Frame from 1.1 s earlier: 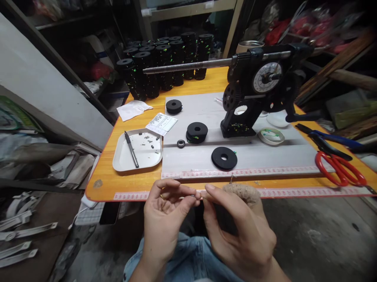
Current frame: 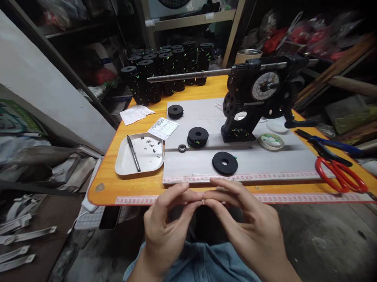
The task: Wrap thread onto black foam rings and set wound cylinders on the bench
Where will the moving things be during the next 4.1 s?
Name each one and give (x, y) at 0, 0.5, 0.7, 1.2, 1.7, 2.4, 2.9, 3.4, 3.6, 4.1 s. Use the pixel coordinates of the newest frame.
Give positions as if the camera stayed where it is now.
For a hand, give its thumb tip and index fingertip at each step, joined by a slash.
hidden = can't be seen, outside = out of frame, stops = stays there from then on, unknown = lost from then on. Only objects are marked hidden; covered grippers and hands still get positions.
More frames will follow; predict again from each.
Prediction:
thin clear thread with small black fittings: (203, 201) (204, 198) (205, 196) (207, 180) (199, 169) (198, 168) stops
left hand: (193, 205)/(186, 184) (196, 206)/(201, 190) (198, 200)/(182, 178) (183, 177)/(169, 166) (159, 170)/(145, 164) (157, 174)/(144, 165) (157, 174)/(145, 165) (156, 175)/(144, 166) (159, 173)/(138, 155) unknown
right hand: (212, 200)/(212, 182) (207, 196)/(212, 184) (210, 197)/(214, 185) (222, 183)/(219, 173) (235, 177)/(224, 162) (221, 179)/(211, 171) (214, 185)/(202, 175) (205, 185)/(195, 175) (206, 185)/(195, 171) (195, 188)/(184, 179)

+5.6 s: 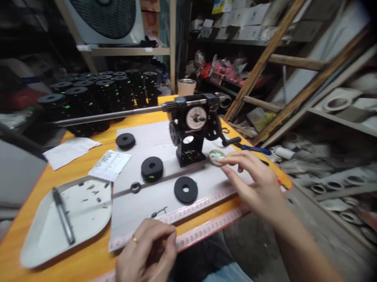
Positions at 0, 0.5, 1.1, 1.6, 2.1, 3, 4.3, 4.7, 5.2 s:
thin clear thread with small black fittings: (156, 214) (153, 215) (151, 217) (144, 229) (163, 219) (154, 214) (154, 214) (153, 216) (151, 217)
left hand: (173, 231)/(180, 233) (178, 239)/(182, 238) (168, 240)/(175, 244) (128, 204)/(127, 211) (160, 213)/(159, 220) (168, 234)/(171, 241) (168, 235)/(170, 242) (168, 236)/(171, 240) (164, 232)/(165, 234)
right hand: (224, 168)/(217, 165) (96, 210)/(101, 212) (96, 201)/(92, 207) (181, 206)/(176, 208) (180, 214)/(180, 207) (183, 230)/(186, 219) (185, 234)/(186, 221) (186, 236)/(185, 226) (179, 235)/(174, 231)

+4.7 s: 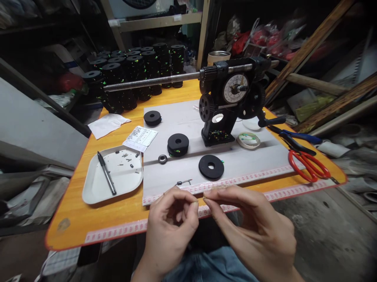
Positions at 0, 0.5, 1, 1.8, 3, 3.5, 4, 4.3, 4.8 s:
thin clear thread with small black fittings: (180, 183) (179, 183) (179, 185) (183, 185) (191, 192) (195, 191) (195, 189) (194, 188) (194, 186)
left hand: (194, 203)/(196, 206) (192, 197)/(193, 199) (198, 204)/(201, 201) (193, 207)/(204, 206) (192, 204)/(189, 192) (201, 210)/(214, 209) (192, 204)/(203, 207) (189, 202)/(200, 205) (192, 202)/(199, 201)
right hand: (212, 206)/(215, 194) (207, 202)/(203, 197) (204, 200)/(203, 208) (212, 204)/(210, 203) (198, 201)/(209, 200) (203, 207)/(214, 198) (211, 205)/(211, 197) (218, 203)/(214, 203) (213, 199)/(218, 201)

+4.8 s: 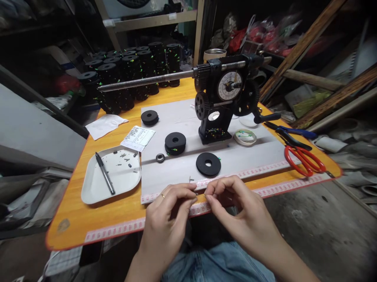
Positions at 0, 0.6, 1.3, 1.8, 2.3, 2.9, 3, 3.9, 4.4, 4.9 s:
thin clear thread with small black fittings: (191, 183) (208, 187) (200, 188) (204, 186) (206, 184) (203, 185) (203, 184) (204, 184) (196, 180) (199, 181)
left hand: (189, 199)/(196, 198) (203, 196)/(210, 184) (189, 188)/(195, 192) (192, 187)/(196, 191) (194, 187)/(198, 190) (198, 185)/(201, 188) (198, 184)/(202, 187) (200, 187)/(205, 186) (196, 182)/(196, 184) (197, 184)/(199, 186)
right hand: (210, 196)/(215, 197) (214, 192)/(219, 192) (211, 189)/(211, 182) (218, 188)/(221, 182) (221, 187)/(224, 182) (214, 190)/(205, 194) (214, 189)/(206, 193) (217, 192)/(212, 196) (204, 182)/(199, 186) (206, 187)/(202, 195)

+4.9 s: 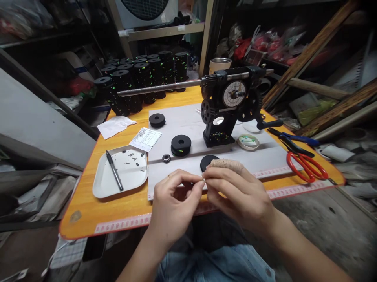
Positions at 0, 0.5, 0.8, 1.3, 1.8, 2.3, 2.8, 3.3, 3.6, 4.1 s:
left hand: (202, 182)/(204, 185) (199, 186)/(205, 188) (201, 182)/(198, 184) (199, 178)/(196, 184) (199, 181)/(197, 184) (202, 183)/(201, 178) (198, 182)/(200, 182) stops
right hand: (211, 185)/(207, 192) (210, 185)/(207, 191) (208, 183)/(202, 185) (205, 181)/(199, 182) (207, 179)/(205, 182) (209, 180)/(208, 184) (208, 180)/(206, 186) (204, 181)/(201, 187) (206, 181)/(203, 189) (207, 182)/(204, 189)

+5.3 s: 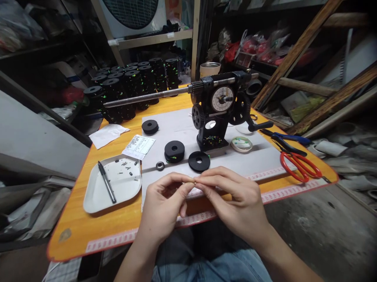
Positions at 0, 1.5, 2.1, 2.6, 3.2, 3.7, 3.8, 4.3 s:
thin clear thread with small black fittings: (195, 183) (199, 191) stops
left hand: (195, 181)/(195, 183) (190, 193)/(194, 194) stops
right hand: (202, 184)/(193, 185) (211, 190)/(207, 192) (214, 190)/(210, 190) (221, 189)/(215, 189) stops

